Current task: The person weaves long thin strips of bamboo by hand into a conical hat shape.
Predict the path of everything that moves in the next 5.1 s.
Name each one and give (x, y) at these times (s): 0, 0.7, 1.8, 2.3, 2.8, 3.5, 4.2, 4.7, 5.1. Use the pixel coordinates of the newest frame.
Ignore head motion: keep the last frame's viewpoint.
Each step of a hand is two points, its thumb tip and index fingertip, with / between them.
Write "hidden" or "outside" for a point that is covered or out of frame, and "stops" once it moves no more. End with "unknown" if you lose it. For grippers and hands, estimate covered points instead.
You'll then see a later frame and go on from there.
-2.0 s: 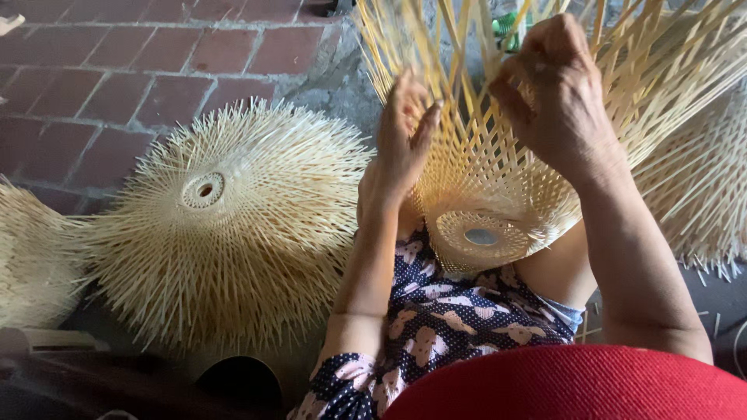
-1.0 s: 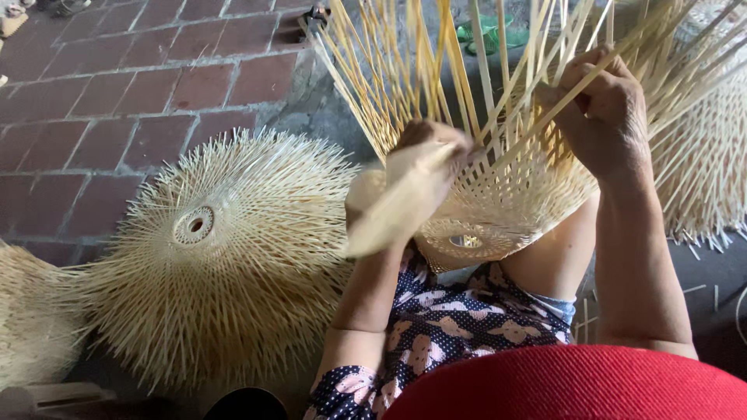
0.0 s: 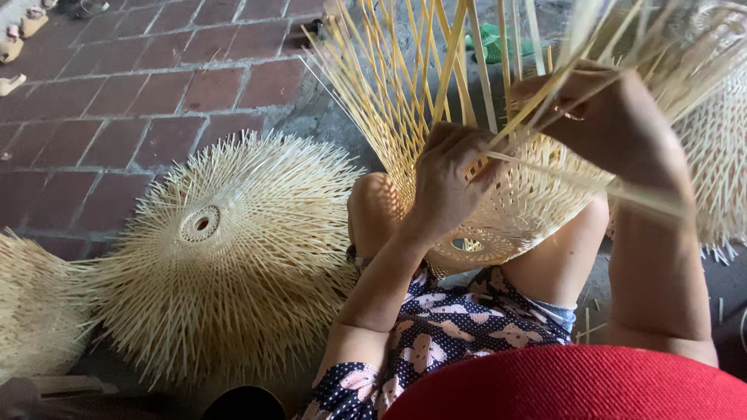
partly woven bamboo cone with long loose strips: (502, 181) (501, 177) hidden (423, 134) (485, 182) (513, 186) (512, 184) stops
right hand: (533, 117)/(532, 95) (612, 116)/(602, 71) unknown

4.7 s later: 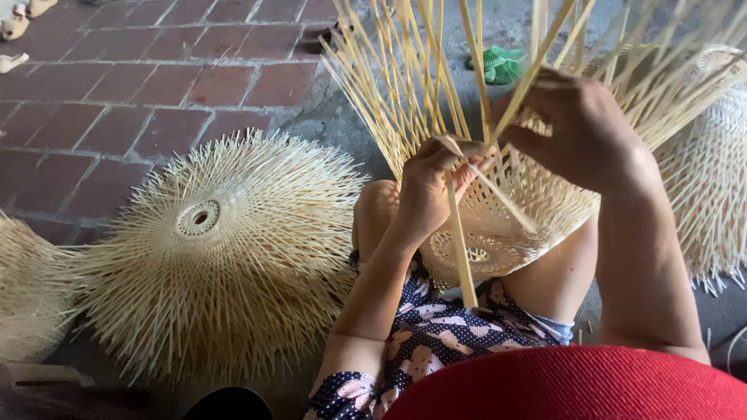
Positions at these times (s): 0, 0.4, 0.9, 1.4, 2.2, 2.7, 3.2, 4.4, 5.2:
partly woven bamboo cone with long loose strips: (504, 190) (503, 186) (494, 186) (491, 177) (515, 197) (512, 187) (520, 191) (521, 192) (509, 191)
left hand: (487, 164)/(480, 159) (485, 164)/(481, 156) (491, 150)/(480, 141) (444, 131)/(421, 104) (507, 166)/(491, 140) (514, 158)/(496, 147) (528, 180)/(515, 159) (523, 167)/(516, 148) (509, 166)/(519, 160)
right hand: (503, 126)/(503, 100) (495, 137)/(510, 123) (514, 116)/(523, 110) (512, 113)/(527, 112) (572, 128)/(569, 123) (565, 129)/(572, 127) (636, 131)/(595, 126) (566, 122)/(580, 108) (545, 135)/(551, 116)

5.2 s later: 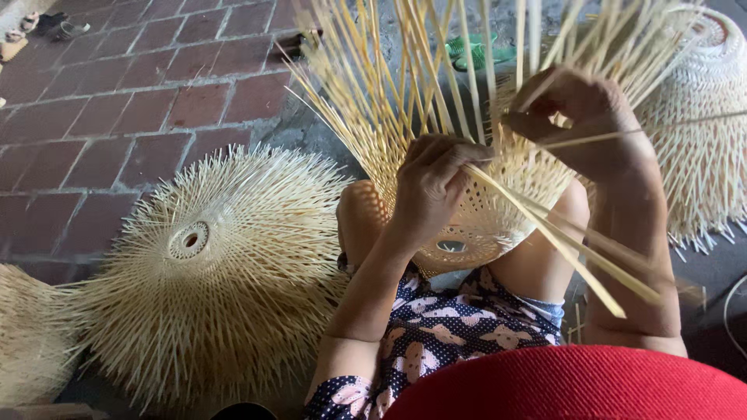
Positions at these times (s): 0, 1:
left hand: (478, 161)/(486, 155) (470, 162)/(466, 153)
right hand: (503, 128)/(506, 110) (484, 100)/(491, 82)

